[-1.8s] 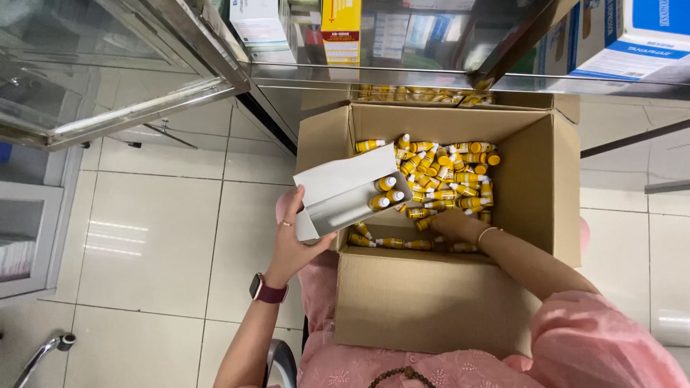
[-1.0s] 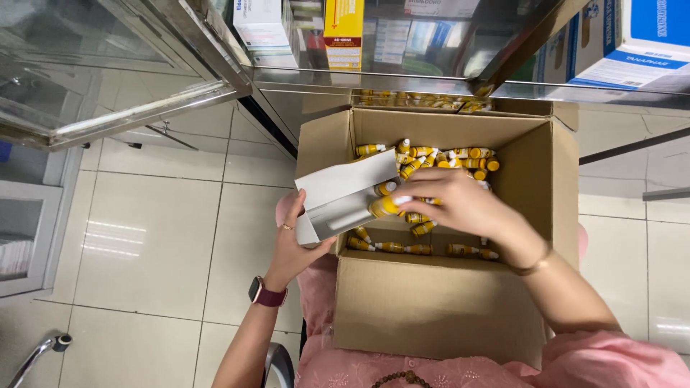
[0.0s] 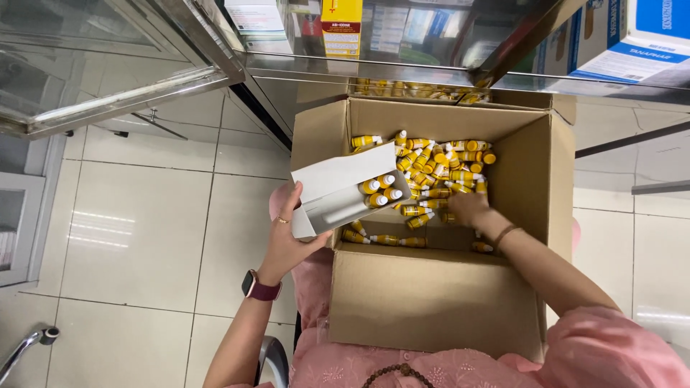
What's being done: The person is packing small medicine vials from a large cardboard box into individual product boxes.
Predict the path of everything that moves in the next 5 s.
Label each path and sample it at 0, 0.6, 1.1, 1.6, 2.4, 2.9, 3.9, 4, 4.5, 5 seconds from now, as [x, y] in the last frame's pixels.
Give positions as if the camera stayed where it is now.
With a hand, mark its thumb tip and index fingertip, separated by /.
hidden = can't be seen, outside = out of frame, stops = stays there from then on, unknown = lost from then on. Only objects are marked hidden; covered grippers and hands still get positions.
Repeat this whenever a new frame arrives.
yellow vial with white cap: hidden [437, 200] [363, 196] [362, 199] [362, 202] [360, 205] stops
yellow vial with white cap: hidden hidden hidden hidden [410, 209] [415, 214] [351, 194] stops
right hand: [450, 223]/[454, 213] [442, 212]/[442, 198] [375, 200]/[359, 184] [374, 205]/[374, 206] [425, 218]/[429, 218] [428, 226]/[432, 215] [377, 197]/[361, 188] [377, 222]/[376, 218] [358, 226]/[358, 224] [366, 222]/[367, 225]

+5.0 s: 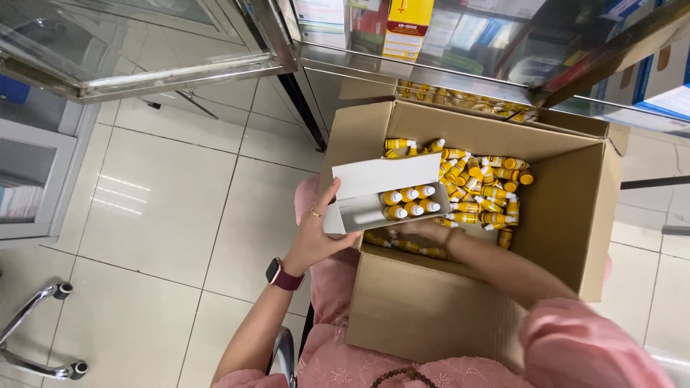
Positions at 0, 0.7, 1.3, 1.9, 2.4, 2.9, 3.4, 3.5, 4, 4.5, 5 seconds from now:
yellow vial with white cap: hidden hidden [439, 222] [433, 225] [408, 217] [376, 201] stops
yellow vial with white cap: hidden hidden hidden hidden hidden hidden hidden hidden [463, 232] [373, 213] [365, 216]
right hand: [387, 226]/[386, 229] [397, 215]/[388, 207] [454, 237]/[455, 238] [442, 224]/[444, 223] [433, 220]/[405, 203] [396, 204]/[386, 197] [481, 223]/[484, 215] [468, 226]/[472, 217] [451, 229]/[453, 223] [385, 219]/[384, 209] [410, 226]/[408, 217]

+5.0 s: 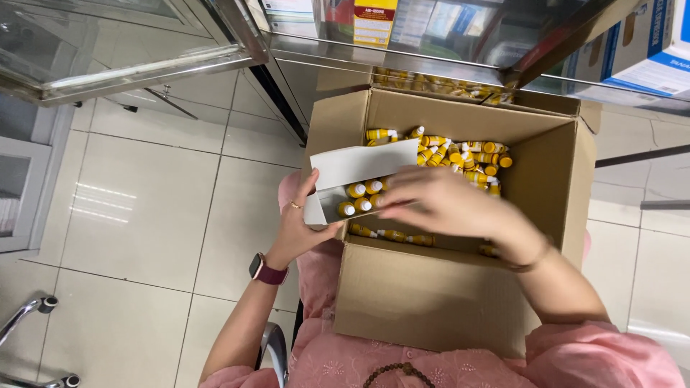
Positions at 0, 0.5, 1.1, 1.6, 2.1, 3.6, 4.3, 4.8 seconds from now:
yellow vial with white cap: hidden hidden hidden [447, 198] hidden [337, 193] stops
yellow vial with white cap: hidden hidden hidden hidden hidden [466, 195] [327, 213] [328, 212]
right hand: [388, 216]/[386, 207] [472, 204]/[467, 190] [473, 208]/[473, 206] [476, 196]/[466, 184] [354, 200]/[346, 192] [485, 200]/[475, 184] [343, 219]/[337, 213] [473, 122]/[474, 128]

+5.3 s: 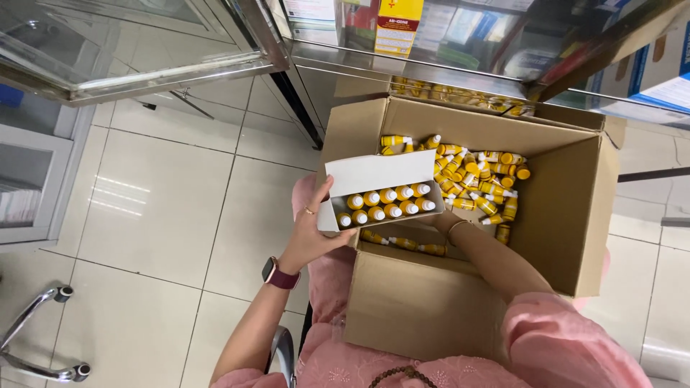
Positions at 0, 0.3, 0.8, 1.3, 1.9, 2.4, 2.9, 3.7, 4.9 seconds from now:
yellow product box with white interior: [382, 192] [381, 193] [376, 188] [376, 189] [378, 194] [372, 191] [375, 204] [374, 202] [395, 185]
yellow vial with white cap: hidden [429, 234] [352, 204] [338, 205] [339, 200] hidden hidden hidden hidden
left hand: [354, 233]/[332, 177] [353, 233]/[332, 177] [353, 231]/[332, 178] [352, 232]/[330, 177] [353, 228]/[309, 167] [327, 208]/[326, 178] [327, 233]/[336, 210] [342, 227]/[341, 209] [379, 243]/[379, 221]
right hand: [399, 209]/[398, 193] [435, 238]/[430, 230] [369, 211]/[362, 197] [345, 215]/[341, 199] [420, 182]/[412, 170] [415, 178]/[421, 170] [421, 194]/[403, 178] [405, 212]/[398, 187] [387, 214]/[406, 182]

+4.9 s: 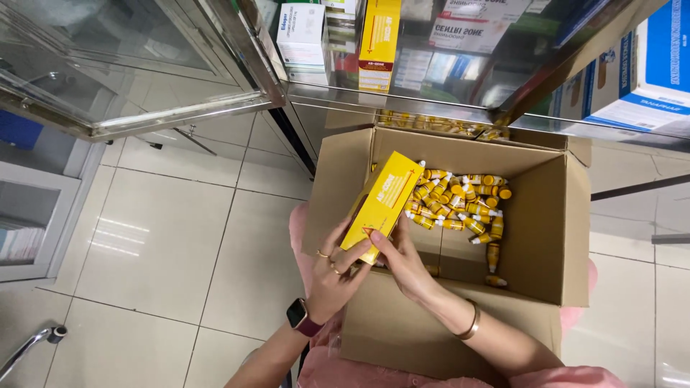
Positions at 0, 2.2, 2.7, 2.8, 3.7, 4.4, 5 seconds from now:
yellow product box with white interior: [382, 205] [404, 47] stops
yellow product box with white interior: hidden hidden [347, 184] [352, 190] [338, 196] [351, 194] [348, 197]
left hand: [370, 261]/[368, 239] [349, 246]/[352, 236] [359, 267]/[310, 216] [351, 255]/[315, 209] [312, 214]/[286, 193] [306, 228]/[306, 203] [326, 240]/[304, 198]

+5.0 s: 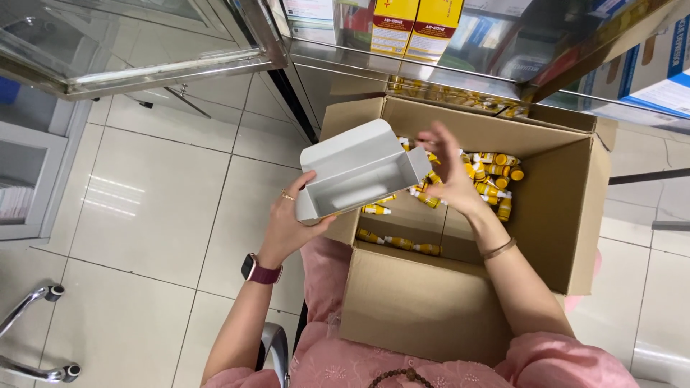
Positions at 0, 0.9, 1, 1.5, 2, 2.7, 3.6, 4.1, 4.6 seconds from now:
yellow vial with white cap: hidden [405, 215] [415, 227] [389, 160] stops
yellow vial with white cap: hidden hidden hidden hidden hidden [469, 222] [398, 177] stops
right hand: [425, 184]/[431, 128] [413, 212]/[408, 211] [428, 218]/[419, 210] [393, 164]/[402, 158] [491, 201]/[490, 189] [468, 220]/[469, 213] [411, 174]/[413, 165] [479, 243]/[478, 243] [487, 241]/[488, 239]

